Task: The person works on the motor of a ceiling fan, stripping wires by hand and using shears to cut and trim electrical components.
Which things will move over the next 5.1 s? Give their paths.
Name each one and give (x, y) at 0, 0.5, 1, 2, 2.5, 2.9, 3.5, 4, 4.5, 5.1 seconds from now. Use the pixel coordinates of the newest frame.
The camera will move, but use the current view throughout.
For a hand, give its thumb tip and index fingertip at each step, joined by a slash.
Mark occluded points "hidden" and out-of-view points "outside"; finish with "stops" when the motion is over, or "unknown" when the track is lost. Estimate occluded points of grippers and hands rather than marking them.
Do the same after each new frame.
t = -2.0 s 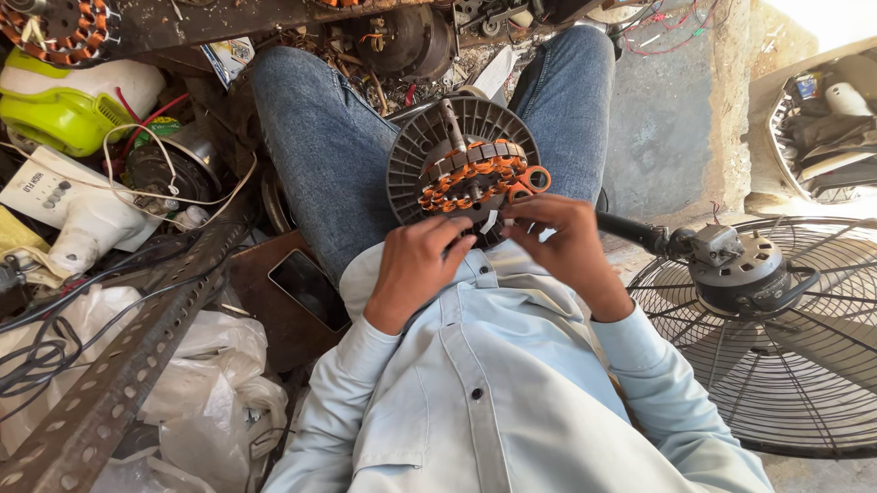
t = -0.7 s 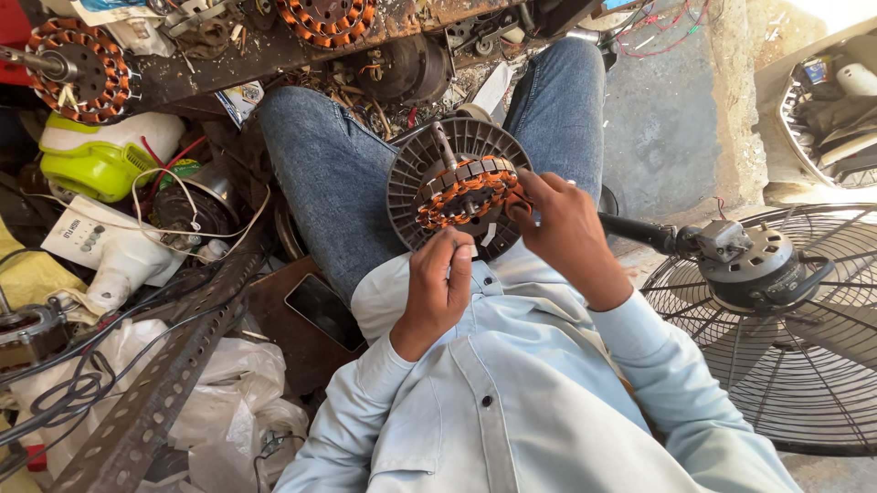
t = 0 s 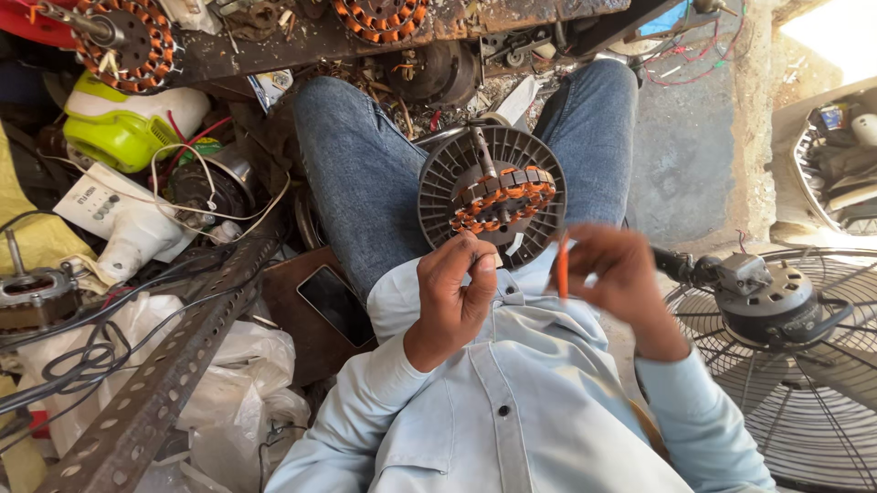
orange-handled scissors: (562, 266) (521, 303) (533, 294) (541, 238) (562, 271) (565, 276) (551, 294) (525, 320) (532, 314) (527, 311)
small white insulation strip: (515, 244) (515, 244) (515, 244) (524, 270) (529, 285) (528, 293) (515, 292) (494, 286) (492, 281) (488, 278)
left hand: (493, 253)/(492, 261) (490, 259)/(484, 268) (485, 260)/(485, 265) (474, 253)/(470, 247) (526, 283)/(522, 276) (534, 304)/(528, 287) (508, 287)/(504, 299) (496, 290)/(495, 292) (493, 283)/(488, 294) (495, 286)/(487, 299)
right hand: (554, 282)/(558, 236) (512, 343)/(507, 289) (542, 314)/(530, 289) (541, 250)/(542, 229) (538, 299)/(547, 260) (539, 298)/(549, 266) (531, 317)/(537, 286) (523, 365)/(518, 306) (547, 343)/(528, 307) (539, 338)/(524, 307)

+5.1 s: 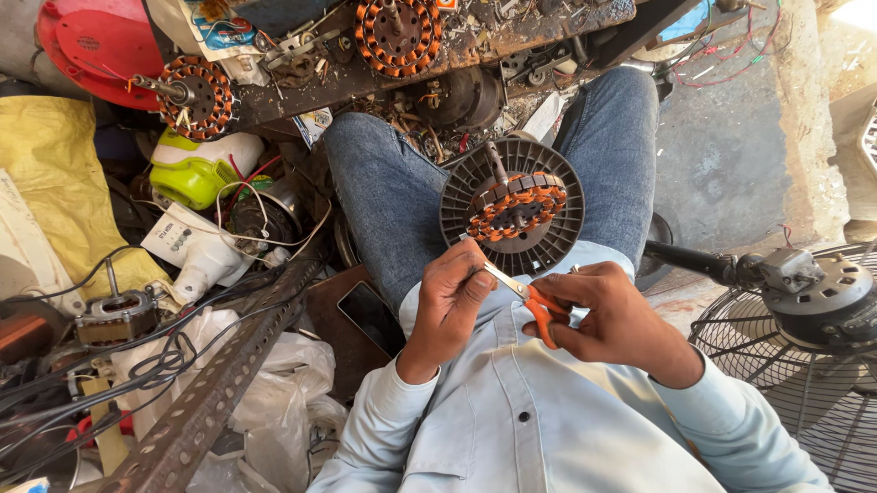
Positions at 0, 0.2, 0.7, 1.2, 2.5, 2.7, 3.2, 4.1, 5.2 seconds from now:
fan stator with copper windings and shaft: (517, 207) (517, 207) (517, 207) (517, 207) (517, 207) (517, 207) (521, 201) (512, 201) (497, 191)
orange-handled scissors: (533, 300) (533, 299) (585, 210) (569, 230) (585, 226) stops
small white insulation strip: (488, 267) (489, 265) hidden hidden hidden (512, 184) (511, 182) (504, 183) (491, 179)
left hand: (494, 273)/(490, 288) (495, 275)/(491, 290) (445, 244)/(447, 241) (461, 239)/(455, 234) (518, 234)/(506, 233) (508, 209)/(488, 200) (500, 199)/(495, 182) (499, 203)/(492, 184) (488, 188)/(462, 152)
right hand: (546, 325)/(529, 296) (533, 331)/(531, 302) (582, 230)/(596, 218) (564, 242)/(566, 236) (509, 234)/(538, 222) (516, 190)/(519, 178) (518, 183)/(515, 177) (515, 184)/(509, 176) (506, 182)/(515, 164)

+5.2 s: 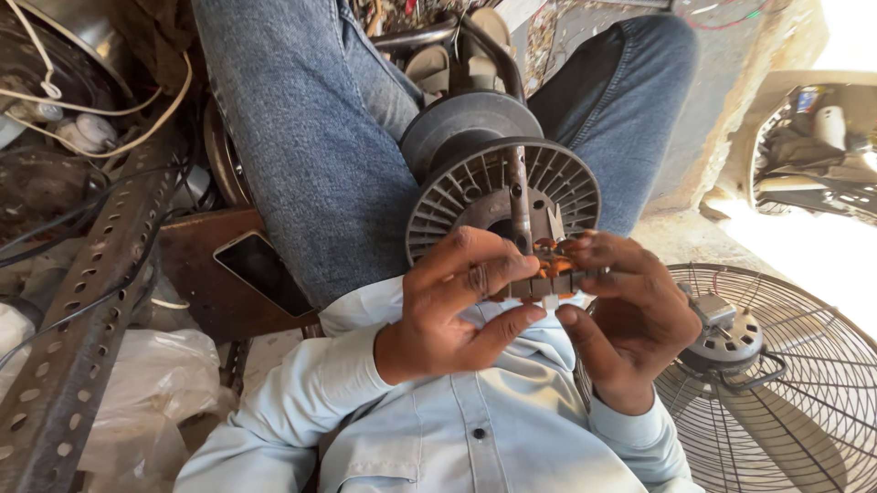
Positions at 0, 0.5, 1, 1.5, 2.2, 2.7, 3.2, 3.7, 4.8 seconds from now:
fan stator with copper windings and shaft: (529, 277) (519, 251) (511, 256) (539, 281) (539, 281) (539, 281) (539, 281) (539, 281) (561, 286)
small white insulation strip: (550, 303) (536, 277) hidden hidden hidden hidden hidden hidden hidden
small white insulation strip: (434, 252) (434, 252) (434, 252) (448, 251) (444, 251) (473, 334) (498, 348) (508, 339) (573, 300)
left hand: (540, 313)/(530, 259) (539, 293)/(519, 241) (528, 293)/(511, 242) (442, 273)/(437, 260) (442, 275)/(437, 265) (469, 344)/(468, 343) (506, 372)/(507, 365) (516, 366)/(513, 367) (552, 342)/(541, 341)
right hand: (562, 303)/(585, 283) (557, 293)/(604, 278) (543, 285)/(550, 258) (660, 351)/(665, 311) (618, 351)/(631, 336) (495, 382)/(511, 356) (508, 385)/(522, 372) (528, 360)/(539, 352) (604, 312)/(626, 311)

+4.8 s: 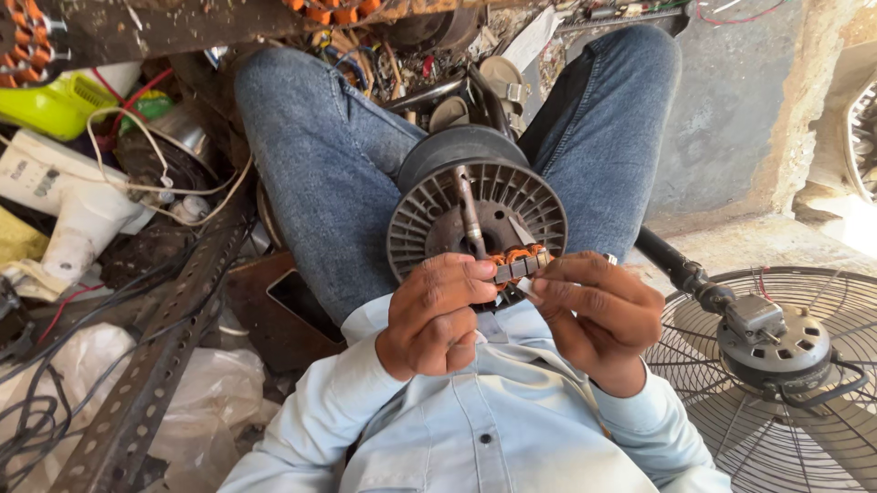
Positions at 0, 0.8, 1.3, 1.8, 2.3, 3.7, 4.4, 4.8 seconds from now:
fan stator with copper windings and shaft: (488, 267) (490, 262) (486, 265) (485, 265) (480, 265) (476, 249) (478, 265) (487, 266)
small white insulation strip: (526, 286) (501, 279) (492, 281) (490, 280) (494, 282) hidden hidden hidden
small white insulation strip: hidden hidden hidden hidden hidden hidden (540, 288) (506, 289)
left hand: (474, 314)/(467, 314) (489, 313)/(471, 320) (472, 316)/(458, 322) (468, 313)/(457, 320) (466, 326)/(454, 333) (483, 310)/(485, 316) (501, 287)/(487, 263) (471, 288)/(473, 286)
right hand: (530, 287)/(542, 282) (511, 286)/(517, 283) (500, 287)/(505, 285) (498, 289)/(501, 284) (503, 303)/(516, 283) (509, 273)/(534, 247) (551, 283)/(559, 284) (515, 283)/(521, 293)

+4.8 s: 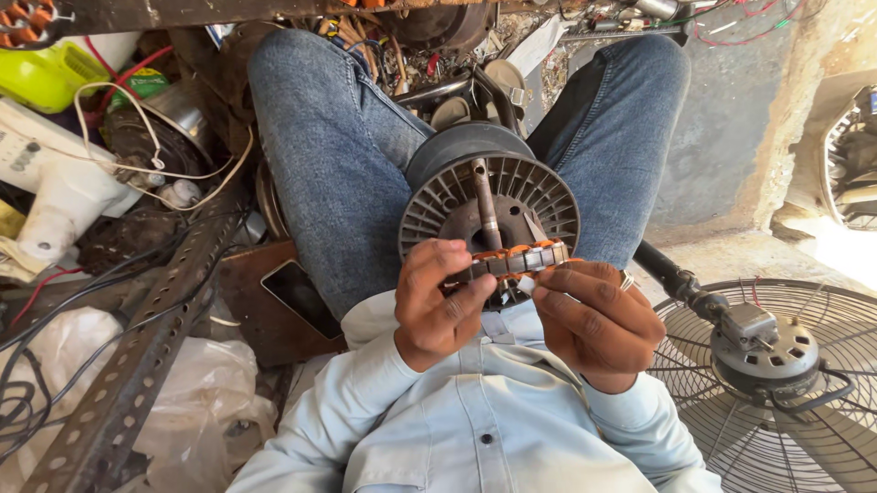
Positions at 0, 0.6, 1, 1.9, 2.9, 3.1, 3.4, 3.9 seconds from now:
fan stator with copper windings and shaft: (502, 262) (488, 257) (487, 254) (467, 236) (469, 225) (477, 241) (496, 282) (501, 289)
small white insulation strip: (526, 285) (504, 275) (499, 270) (487, 262) hidden hidden hidden hidden
left hand: (485, 284)/(491, 281) (490, 289)/(497, 280) (497, 291)/(496, 274) (485, 273)/(430, 240) (476, 267)/(425, 244) (473, 273)/(434, 185) (496, 328)/(467, 214) (512, 340)/(509, 319)
right hand: (535, 279)/(542, 289) (517, 277)/(514, 273) (509, 274)/(504, 268) (502, 264)/(527, 257) (509, 256)/(532, 232) (545, 257)/(544, 228) (568, 294)/(553, 261) (557, 307)/(552, 280)

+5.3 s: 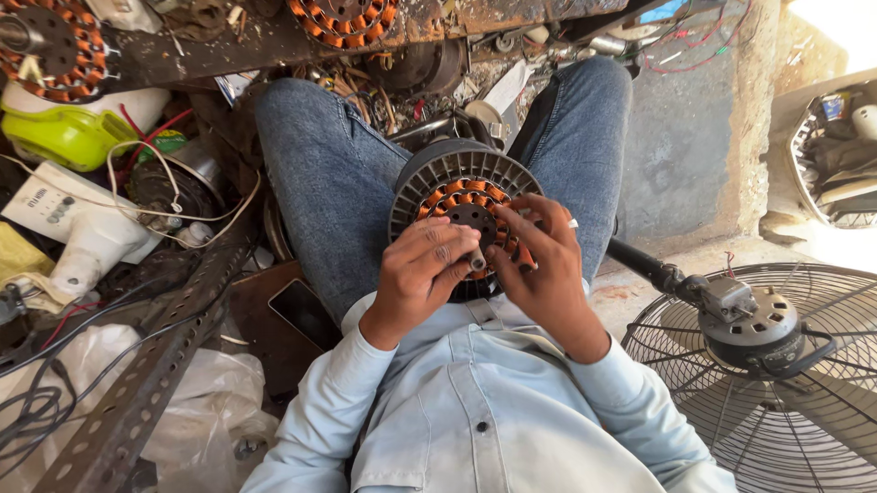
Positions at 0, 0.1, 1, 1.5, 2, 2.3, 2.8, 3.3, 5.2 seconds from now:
fan stator with copper windings and shaft: (470, 227) (466, 217) (465, 208) (465, 241) (466, 251) (461, 252) (465, 240) (468, 249) (474, 243)
orange-handled scissors: (525, 255) (525, 255) (525, 255) (525, 255) (525, 255) (525, 255) (521, 248) (530, 254) (582, 4)
left hand: (476, 260)/(475, 237) (474, 254)/(474, 232) (443, 238)/(444, 229) (470, 290)/(468, 278) (467, 283)/(459, 270) (472, 289)/(469, 282) (460, 277)/(476, 269) (461, 291)/(464, 284) (451, 260)/(444, 247)
right hand: (494, 252)/(500, 207) (487, 246)/(500, 196) (511, 223)/(500, 205) (480, 276)/(482, 260) (500, 281)/(497, 274) (515, 284)/(519, 282) (511, 284)/(515, 276) (533, 281)/(545, 241) unknown

